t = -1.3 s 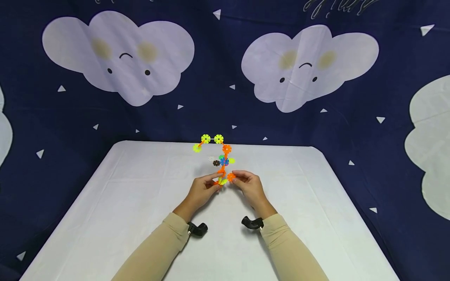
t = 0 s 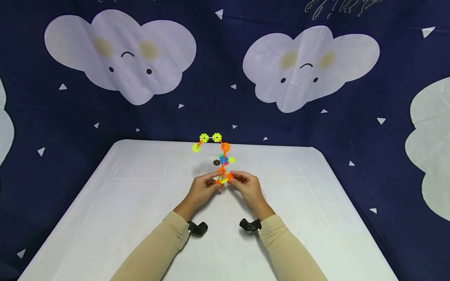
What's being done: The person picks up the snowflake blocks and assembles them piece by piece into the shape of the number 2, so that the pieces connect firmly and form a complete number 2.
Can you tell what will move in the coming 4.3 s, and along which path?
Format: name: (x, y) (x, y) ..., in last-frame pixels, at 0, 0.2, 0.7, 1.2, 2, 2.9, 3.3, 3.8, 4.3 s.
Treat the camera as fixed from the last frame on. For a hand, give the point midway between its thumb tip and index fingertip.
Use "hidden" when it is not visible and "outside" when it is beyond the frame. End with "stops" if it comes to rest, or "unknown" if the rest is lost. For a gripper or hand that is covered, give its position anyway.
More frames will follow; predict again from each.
multicolored snowflake block assembly: (223, 159) (220, 158) (216, 156) (217, 156) (219, 157) (226, 162) (228, 164) (227, 162) (214, 154)
orange snowflake block: (229, 177) (227, 174) (224, 171) (224, 173) (226, 174) (228, 178) (228, 180) (228, 178) (221, 169)
yellow snowflake block: (231, 160) (231, 160) (231, 160) (233, 164) (236, 172) (234, 177) (233, 179) (234, 176) (226, 165)
left hand: (222, 179) (220, 177) (218, 175) (218, 176) (220, 177) (221, 180) (222, 181) (222, 179) (215, 172)
right hand: (232, 176) (236, 171) (234, 168) (229, 164) (237, 173) (234, 177) (234, 179) (234, 176) (231, 167)

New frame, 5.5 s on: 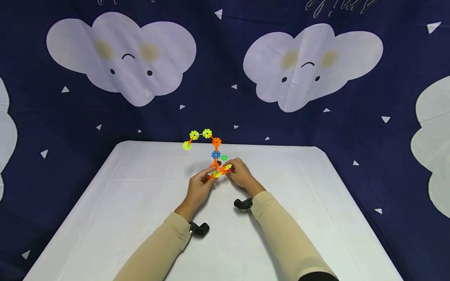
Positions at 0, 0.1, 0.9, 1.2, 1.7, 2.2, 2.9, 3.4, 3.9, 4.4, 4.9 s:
multicolored snowflake block assembly: (216, 155) (216, 155) (223, 159) (223, 158) (223, 159) (224, 160) (214, 154) (214, 153) (216, 154) (218, 155) (222, 158)
yellow snowflake block: (228, 166) (227, 167) (233, 173) (233, 173) (233, 173) (231, 175) (228, 166) (227, 166) (229, 168) (230, 169) (232, 172)
pink snowflake block: (229, 169) (231, 170) (240, 169) (239, 170) (238, 170) (236, 173) (232, 163) (232, 162) (234, 164) (235, 166) (237, 170)
green snowflake block: (224, 158) (224, 158) (224, 158) (224, 158) (224, 158) (224, 158) (224, 158) (223, 158) (234, 163) (246, 169) (244, 168)
right hand: (226, 170) (228, 171) (241, 169) (241, 170) (240, 172) (238, 174) (240, 167) (225, 160) (226, 171) (245, 169) (246, 168)

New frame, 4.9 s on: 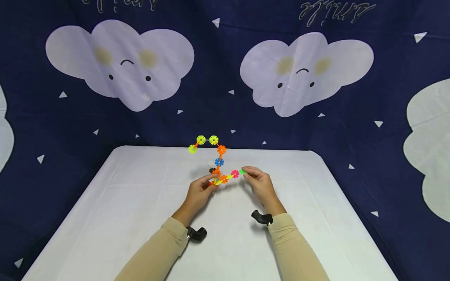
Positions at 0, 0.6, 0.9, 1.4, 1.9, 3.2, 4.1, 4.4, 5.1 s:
multicolored snowflake block assembly: (219, 162) (220, 163) (223, 165) (221, 163) (206, 155) (210, 157) (219, 162) (220, 163) (223, 166)
orange snowflake block: (224, 179) (225, 180) (224, 181) (224, 179) (215, 170) (218, 172) (224, 178) (224, 179) (225, 183)
yellow snowflake block: (230, 176) (230, 178) (230, 179) (230, 178) (220, 167) (223, 169) (229, 176) (230, 177) (230, 181)
pink snowflake block: (235, 174) (235, 175) (236, 178) (236, 175) (224, 163) (228, 165) (235, 174) (235, 175) (236, 178)
green snowflake block: (242, 172) (241, 174) (241, 178) (241, 174) (230, 160) (233, 162) (241, 172) (241, 173) (242, 178)
dark brown snowflake block: (212, 170) (212, 170) (212, 170) (212, 170) hidden (245, 170) (248, 172) (248, 173) (246, 176)
left hand: (217, 181) (217, 182) (219, 183) (218, 181) (209, 174) (212, 175) (217, 181) (218, 181) (218, 184)
right hand: (244, 172) (242, 174) (242, 178) (245, 171) (223, 175) (247, 167) (250, 168) (249, 169) (247, 173)

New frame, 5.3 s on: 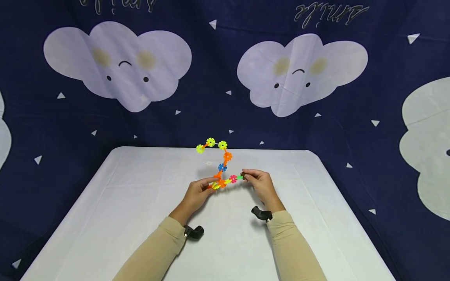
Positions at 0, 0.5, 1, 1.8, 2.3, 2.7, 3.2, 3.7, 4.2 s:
multicolored snowflake block assembly: (222, 168) (220, 165) (203, 156) (204, 156) (205, 157) (212, 160) (216, 163) (218, 165) (223, 170)
orange snowflake block: (222, 183) (223, 183) (214, 171) (214, 171) (215, 172) (219, 177) (221, 180) (221, 181) (222, 185)
yellow snowflake block: (228, 181) (228, 180) (218, 167) (219, 168) (220, 169) (224, 173) (226, 178) (227, 179) (227, 183)
pink snowflake block: (233, 179) (234, 178) (223, 163) (223, 164) (225, 165) (229, 171) (232, 175) (232, 177) (233, 180)
green snowflake block: (239, 177) (240, 176) (228, 160) (229, 162) (230, 163) (234, 169) (238, 173) (238, 176) (239, 178)
dark brown snowflake block: (243, 176) (244, 174) (232, 157) (234, 158) (235, 160) (239, 167) (243, 172) (244, 175) (244, 177)
white snowflake block: (209, 163) (209, 163) hidden hidden (242, 168) (254, 167) (250, 171) (249, 174) (249, 177)
left hand: (217, 185) (216, 184) (207, 174) (207, 175) (208, 176) (211, 179) (213, 181) (214, 183) (217, 187)
right hand: (244, 173) (247, 169) (230, 166) (211, 172) (240, 168) (255, 167) (252, 171) (251, 175) (252, 177)

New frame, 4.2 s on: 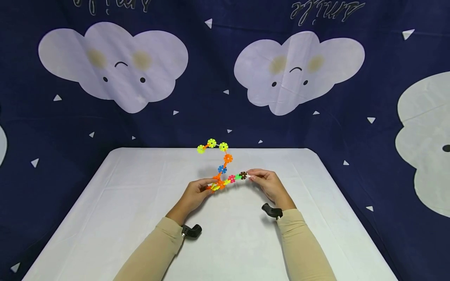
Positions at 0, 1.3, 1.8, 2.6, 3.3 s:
multicolored snowflake block assembly: (222, 169) (221, 173) (218, 174) (218, 179) (218, 179)
orange snowflake block: (221, 184) (218, 190) (217, 192) stops
yellow snowflake block: (226, 182) (224, 189) stops
pink snowflake block: (232, 179) (229, 189) stops
green snowflake block: (238, 177) (236, 188) (235, 192) stops
dark brown snowflake block: (243, 176) (241, 185) (240, 190) stops
white snowflake block: (248, 176) (247, 185) (245, 190) stops
left hand: (216, 187) (212, 189) (211, 190) (211, 190) (206, 185)
right hand: (251, 176) (248, 185) (247, 189) stops

